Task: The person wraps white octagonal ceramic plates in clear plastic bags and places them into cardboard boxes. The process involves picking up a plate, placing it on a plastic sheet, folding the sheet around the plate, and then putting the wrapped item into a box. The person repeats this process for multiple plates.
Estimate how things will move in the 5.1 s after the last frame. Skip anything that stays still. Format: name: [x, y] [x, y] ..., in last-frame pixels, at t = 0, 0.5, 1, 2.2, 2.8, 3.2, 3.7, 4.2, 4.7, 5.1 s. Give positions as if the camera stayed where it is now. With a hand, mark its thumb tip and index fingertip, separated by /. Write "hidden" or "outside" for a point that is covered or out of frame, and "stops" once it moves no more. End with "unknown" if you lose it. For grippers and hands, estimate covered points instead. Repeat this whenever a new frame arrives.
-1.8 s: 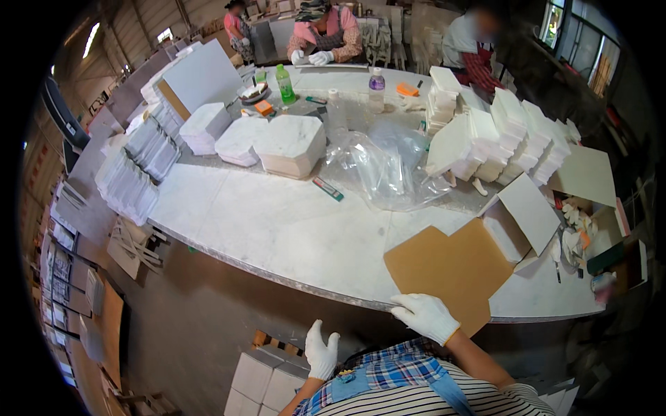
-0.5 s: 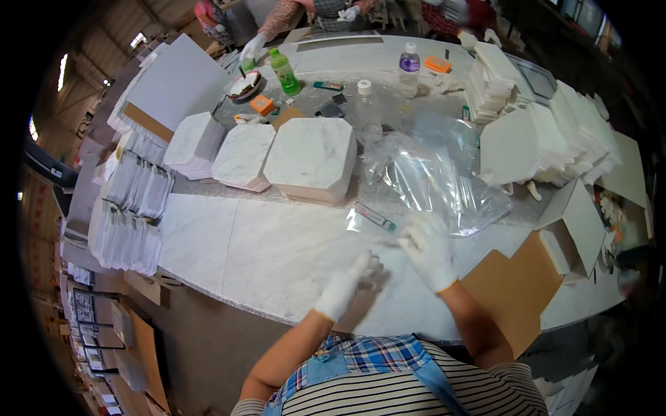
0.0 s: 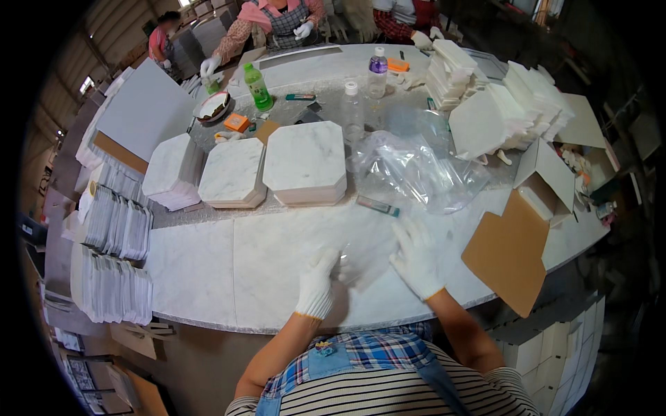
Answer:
clear plastic bag: [375, 234] [294, 233] [243, 222] [256, 282] [244, 302] [243, 296] [253, 284] [265, 278] [253, 272] [248, 270]
left hand: [334, 249]/[341, 254] [260, 291]/[269, 289] [185, 271]/[192, 270] [272, 195]/[269, 188] [260, 273]/[255, 265] [249, 248]/[245, 241] [263, 208]/[260, 206] [272, 210]/[266, 208] [280, 266]/[272, 249] [274, 269]/[270, 262]
right hand: [396, 255]/[395, 227] [361, 184]/[355, 148] [326, 176]/[327, 169] [303, 345]/[306, 343] [313, 336]/[314, 336] [318, 347]/[322, 344] [316, 350]/[320, 348] [317, 357]/[318, 356] [325, 323]/[332, 318] [318, 299]/[327, 289]

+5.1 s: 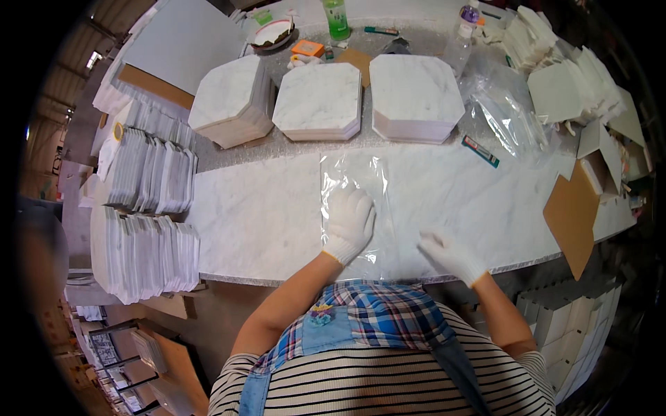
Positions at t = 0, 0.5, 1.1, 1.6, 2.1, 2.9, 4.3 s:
clear plastic bag: [356, 213] [365, 210] [374, 209] [375, 210] [380, 209] [380, 231] [373, 199]
left hand: [374, 212]/[371, 203] [375, 211]/[371, 204] [408, 235]/[409, 205] [409, 226]/[410, 197] [405, 223]/[408, 196] [408, 227]/[409, 198] [412, 227]/[405, 194]
right hand: [422, 245]/[425, 235] [392, 157]/[389, 159] [406, 138]/[410, 135] [425, 272]/[426, 269] [395, 292]/[392, 294] [405, 303]/[403, 297] [403, 185]/[411, 180]

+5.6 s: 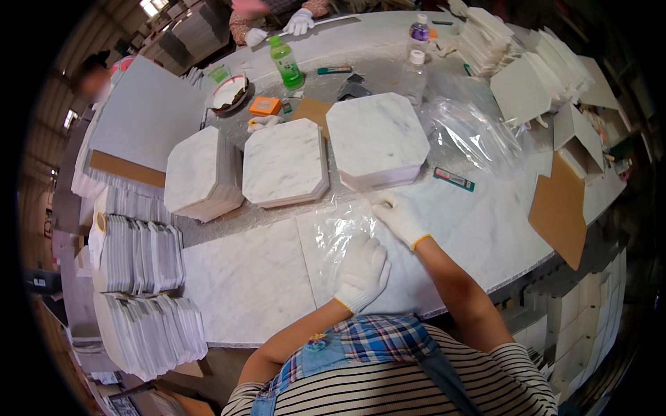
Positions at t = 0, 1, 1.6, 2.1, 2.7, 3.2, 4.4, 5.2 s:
clear plastic bag: [359, 253] [367, 251] [369, 250] [377, 243] [380, 251] [377, 251] [364, 249] [364, 249]
small teal and red blade case: [454, 179] [454, 179] [454, 179] [454, 179] [446, 177] [439, 178] [400, 194] [400, 194]
left hand: [388, 266]/[383, 252] [390, 232]/[382, 206] [380, 218]/[379, 209] [391, 214]/[389, 212] [398, 221]/[390, 197] [398, 214]/[389, 196] [355, 339]/[347, 312] [350, 321]/[353, 308]
right hand: [374, 210]/[377, 202] [393, 231]/[404, 209] [389, 219]/[403, 209] [403, 211]/[405, 207] [444, 181]/[450, 166] [440, 188]/[439, 171] [400, 324]/[401, 302] [415, 309]/[406, 300]

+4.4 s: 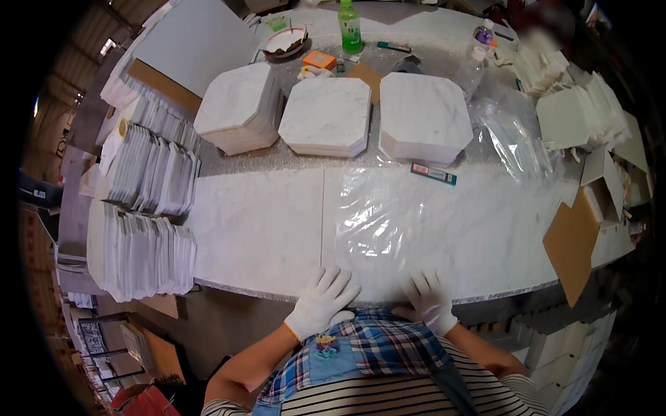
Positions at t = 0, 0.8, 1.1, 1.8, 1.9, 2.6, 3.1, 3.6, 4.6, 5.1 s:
white octagonal marble plate: [232, 98] [232, 98] [232, 98] [245, 104] [243, 106] [237, 94] [240, 141] [293, 194] [294, 225] [325, 189]
left hand: [351, 309]/[350, 279] [350, 289]/[356, 277] [323, 207]/[322, 199] [211, 110]/[207, 120] [209, 109]/[204, 118] [217, 113]/[210, 126] [253, 136]/[277, 130] [292, 156]/[306, 140] [242, 235]/[265, 217] [269, 192]/[293, 179]
right hand: [397, 308]/[404, 285] [416, 295]/[410, 284] [440, 280]/[437, 255] [282, 113]/[280, 101] [272, 103]/[277, 99] [246, 80]/[248, 88] [246, 178]/[260, 159] [347, 227]/[322, 206] [356, 202]/[345, 183] [453, 110]/[468, 96]

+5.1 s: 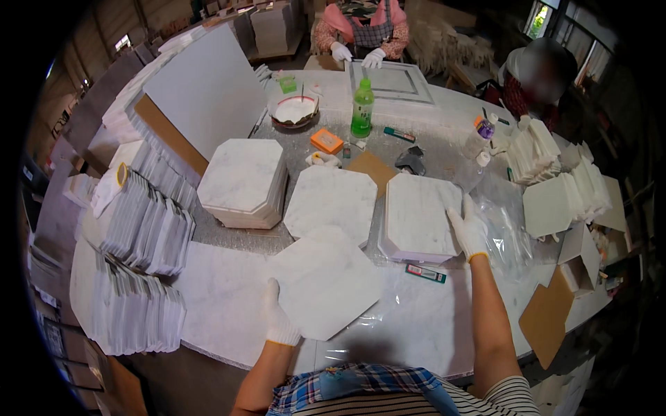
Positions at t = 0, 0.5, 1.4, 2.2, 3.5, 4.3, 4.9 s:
white octagonal marble plate: [325, 283] [323, 231] [325, 220] [325, 220] [325, 220] hidden hidden
white octagonal marble plate: [424, 214] [424, 214] [420, 214] [423, 214] [334, 219] [328, 219] [328, 221]
left hand: [271, 280]/[293, 267] [285, 245]/[297, 234] [337, 257]/[345, 247] [411, 249]/[387, 231] [299, 240]/[301, 240] [286, 240]/[278, 237] [292, 224]/[285, 229]
right hand: [449, 211]/[465, 195] [445, 209]/[456, 191] [446, 210]/[457, 195] [457, 211]/[459, 208] [387, 212]/[388, 219] [363, 238]/[382, 240] [360, 242]/[363, 248]

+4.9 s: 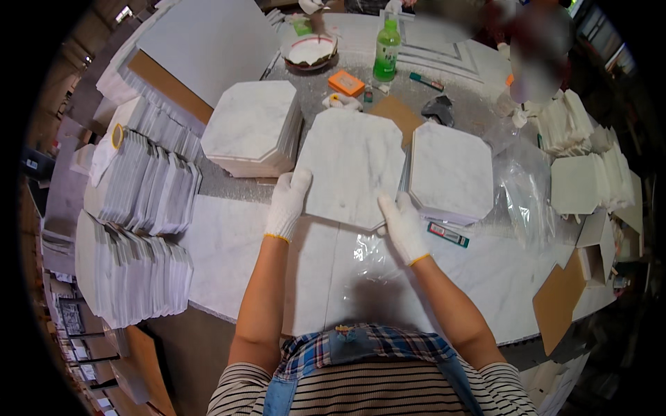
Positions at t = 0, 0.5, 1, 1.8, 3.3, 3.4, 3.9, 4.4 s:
white octagonal marble plate: hidden hidden [337, 267] [365, 319] hidden hidden hidden hidden
white octagonal marble plate: [350, 168] [349, 165] [344, 254] [369, 309] [372, 325] [372, 325] [375, 325] [376, 319]
left hand: [309, 171]/[301, 175] [309, 168]/[300, 154] [293, 264]/[297, 247] [342, 309]/[336, 285] [350, 326]/[320, 329] [349, 325]/[320, 326] stops
right hand: [384, 193]/[385, 200] [377, 187]/[388, 173] [377, 298]/[398, 251] [396, 324]/[409, 298] [406, 343]/[413, 350] [405, 343]/[413, 348] [406, 344]/[412, 347] [408, 339]/[413, 340]

